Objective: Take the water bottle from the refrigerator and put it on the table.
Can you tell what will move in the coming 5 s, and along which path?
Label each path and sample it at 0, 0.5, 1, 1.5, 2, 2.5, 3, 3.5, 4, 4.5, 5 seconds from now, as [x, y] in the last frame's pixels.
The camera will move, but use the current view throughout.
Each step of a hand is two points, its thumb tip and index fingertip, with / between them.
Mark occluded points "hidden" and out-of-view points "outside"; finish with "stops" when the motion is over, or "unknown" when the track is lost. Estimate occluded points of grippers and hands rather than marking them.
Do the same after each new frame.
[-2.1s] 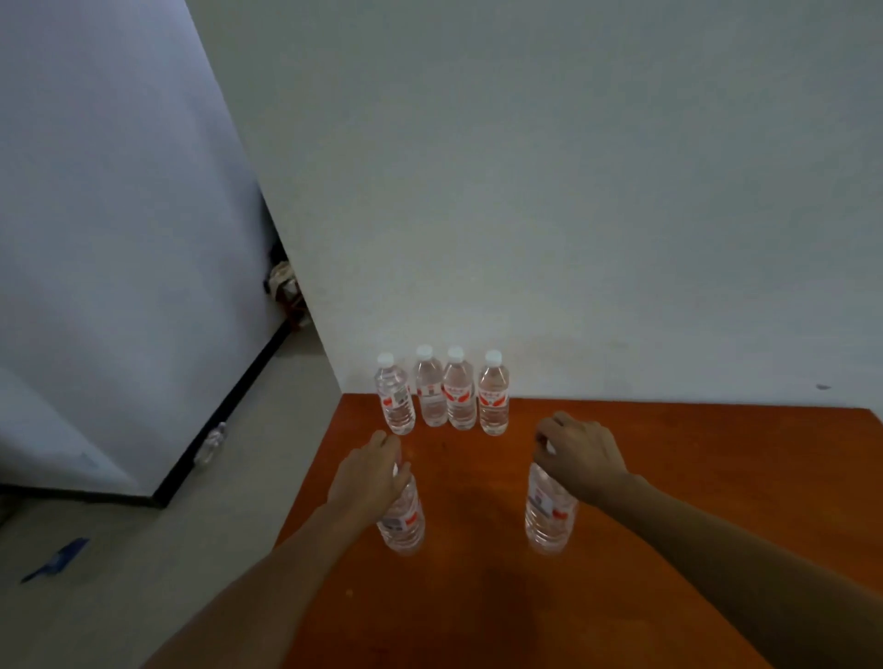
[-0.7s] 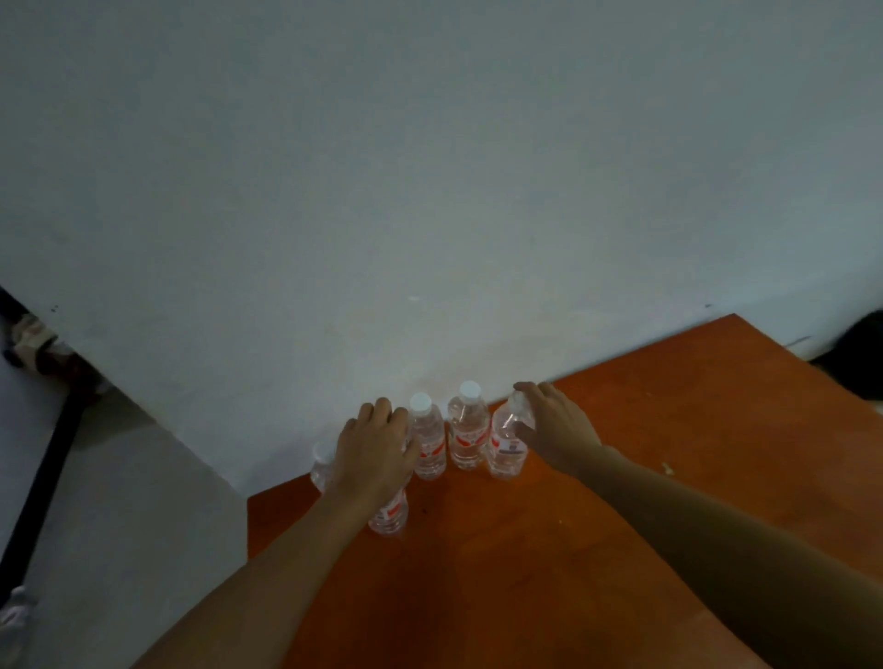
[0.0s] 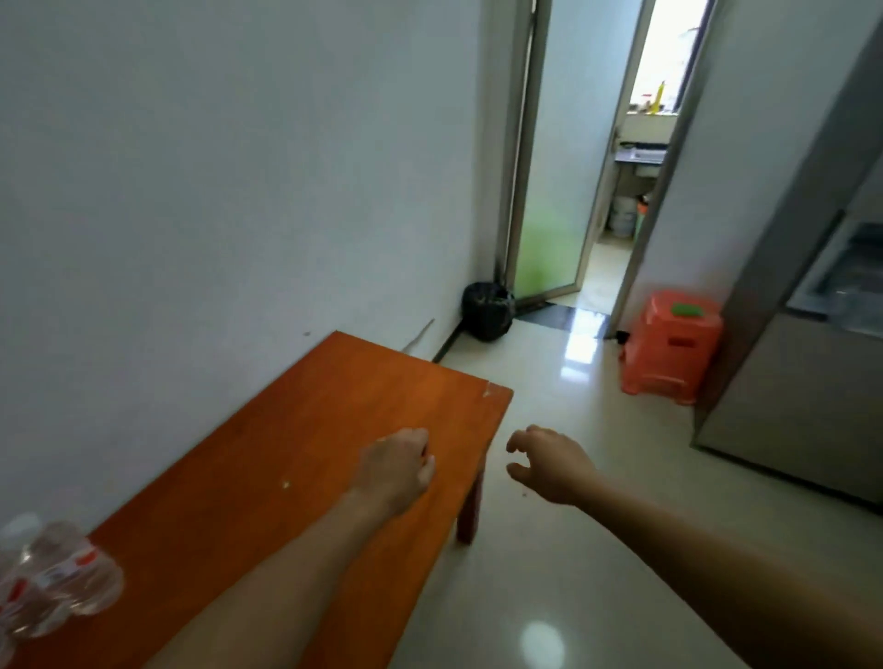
clear water bottle with red label: hidden hidden hidden outside outside outside outside [882, 298] outside outside outside
left hand: [435, 450]/[425, 453] [664, 364]/[652, 362] [823, 334]/[812, 332] outside outside outside outside outside outside outside [880, 243]/[864, 248]
right hand: [504, 462]/[506, 445] [726, 401]/[728, 392] outside outside outside outside outside outside outside outside outside

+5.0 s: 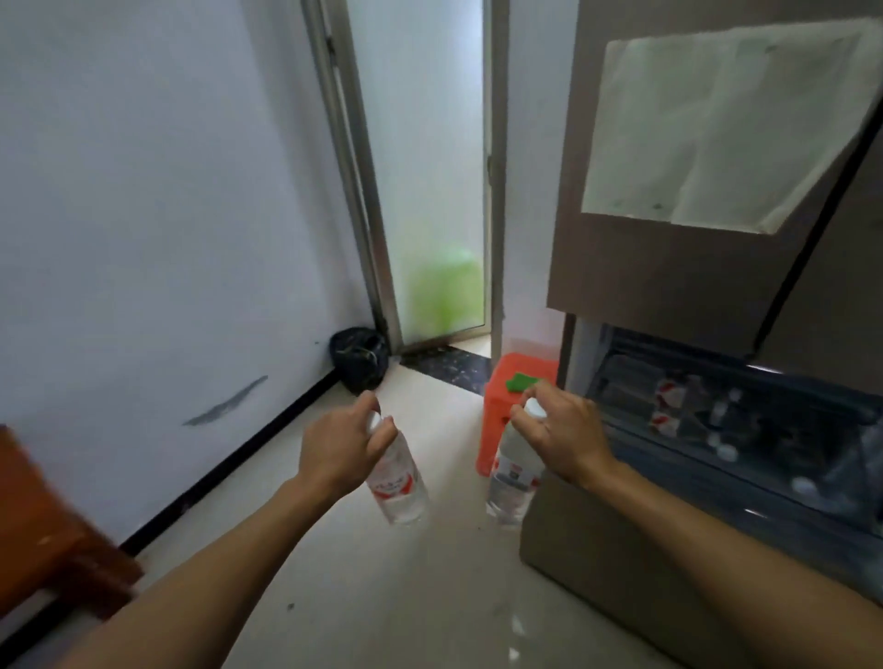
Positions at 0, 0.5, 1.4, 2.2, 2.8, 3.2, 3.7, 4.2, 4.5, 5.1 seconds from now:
clear water bottle with red label: [393, 473] outside outside outside outside outside outside hidden hidden hidden
clear water bottle with red label: [516, 468] outside outside outside outside outside outside hidden hidden hidden
left hand: [393, 414]/[374, 418] outside outside outside outside outside outside outside [69, 506]/[88, 496] [376, 478]/[378, 475]
right hand: [513, 405]/[526, 414] outside outside outside outside outside outside outside [103, 561]/[141, 543] [432, 558]/[462, 555]

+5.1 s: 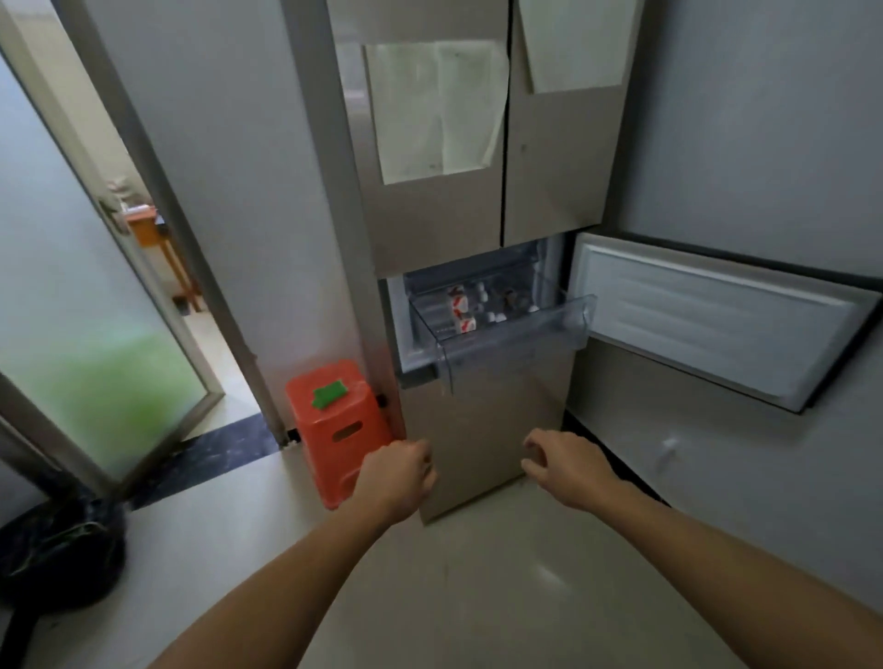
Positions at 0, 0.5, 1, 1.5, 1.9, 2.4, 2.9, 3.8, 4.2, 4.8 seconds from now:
clear water bottle with red label: hidden [460, 306] [460, 306] [460, 306] [460, 306] [460, 306] [481, 321] [460, 333] [470, 304] [486, 287]
clear water bottle with red label: [462, 326] [462, 326] [462, 326] [462, 326] [462, 326] [467, 332] [490, 343] [518, 335] [506, 310] [525, 263]
left hand: [433, 463]/[425, 466] [457, 353]/[452, 356] [487, 329]/[475, 337] [494, 350]/[484, 347] [501, 355]/[490, 353] [465, 322]/[460, 326] [471, 329]/[469, 310] [506, 325]/[502, 319] [489, 293]/[482, 284] [463, 260]/[456, 267]
right hand: [520, 457]/[524, 441] [514, 341]/[516, 335] [515, 316]/[523, 315] [544, 332]/[541, 328] [547, 335]/[551, 332] [494, 320]/[491, 319] [517, 341]/[513, 340] [552, 330]/[546, 329] [517, 291]/[526, 305] [524, 237]/[528, 240]

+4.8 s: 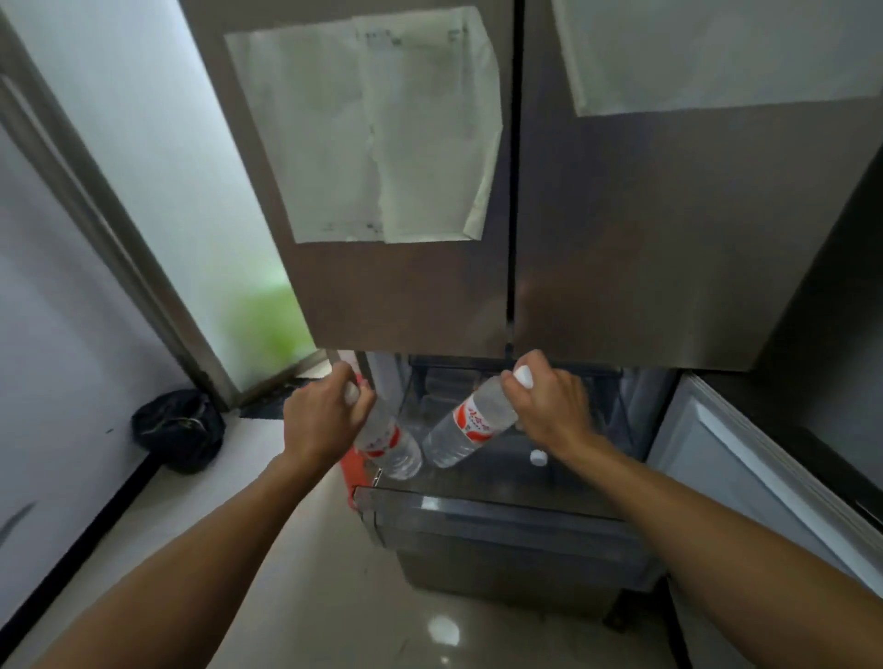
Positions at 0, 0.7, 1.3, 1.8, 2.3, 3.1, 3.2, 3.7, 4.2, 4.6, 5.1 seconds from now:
clear water bottle with red label: [382, 436] outside hidden hidden hidden hidden hidden hidden hidden hidden hidden
clear water bottle with red label: [472, 421] outside hidden hidden hidden hidden hidden hidden hidden hidden hidden
left hand: [366, 381]/[349, 390] outside unknown
right hand: [505, 371]/[520, 375] outside unknown

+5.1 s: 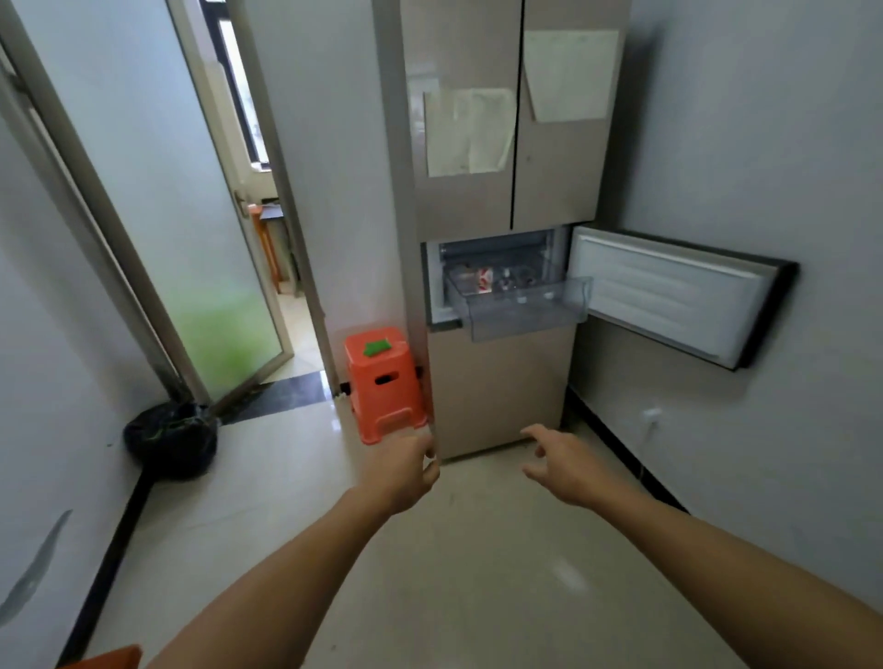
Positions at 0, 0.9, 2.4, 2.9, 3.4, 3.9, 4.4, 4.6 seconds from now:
clear water bottle with red label: hidden hidden hidden hidden hidden [479, 273] [494, 258] [500, 264]
clear water bottle with red label: hidden [528, 244] [534, 260] [538, 266] [537, 267] [539, 260] [539, 240] [543, 238]
left hand: [439, 458]/[433, 455] [512, 305]/[509, 305] [501, 289]/[497, 292] [501, 283]/[504, 273] [499, 281]/[500, 267] [493, 289]/[495, 281] [500, 247]/[490, 253] [496, 249]/[488, 251]
right hand: [521, 466]/[522, 433] [564, 312]/[566, 303] [534, 294]/[536, 294] [548, 306]/[548, 303] [547, 308]/[546, 305] [542, 300]/[543, 297] [536, 260]/[537, 257] [535, 246]/[538, 249]

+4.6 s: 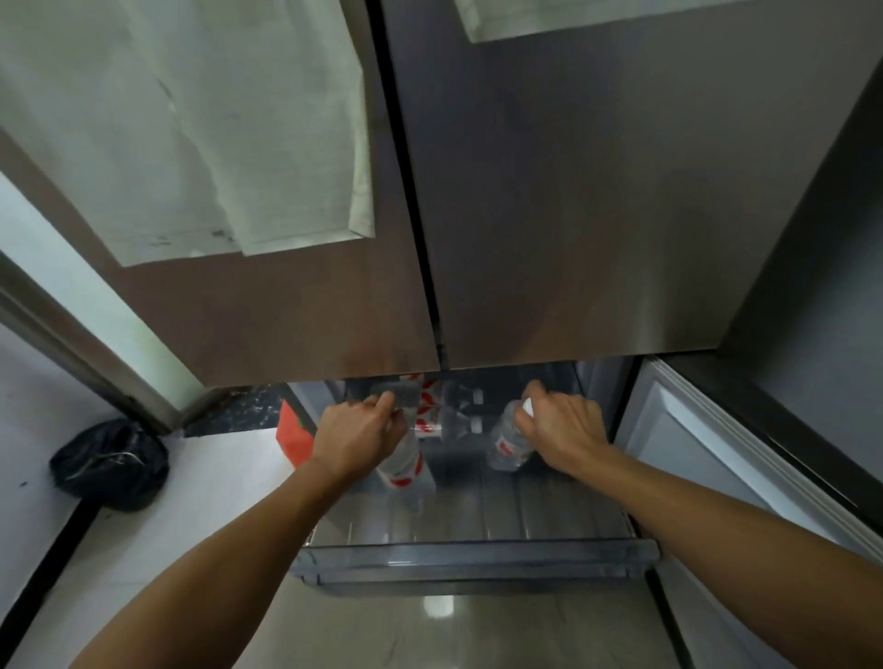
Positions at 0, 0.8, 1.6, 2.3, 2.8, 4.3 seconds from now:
clear water bottle with red label: [400, 457] outside hidden hidden hidden hidden
clear water bottle with red label: [512, 436] outside hidden hidden hidden hidden
left hand: [402, 411]/[383, 411] outside unknown
right hand: [518, 399]/[534, 394] outside unknown

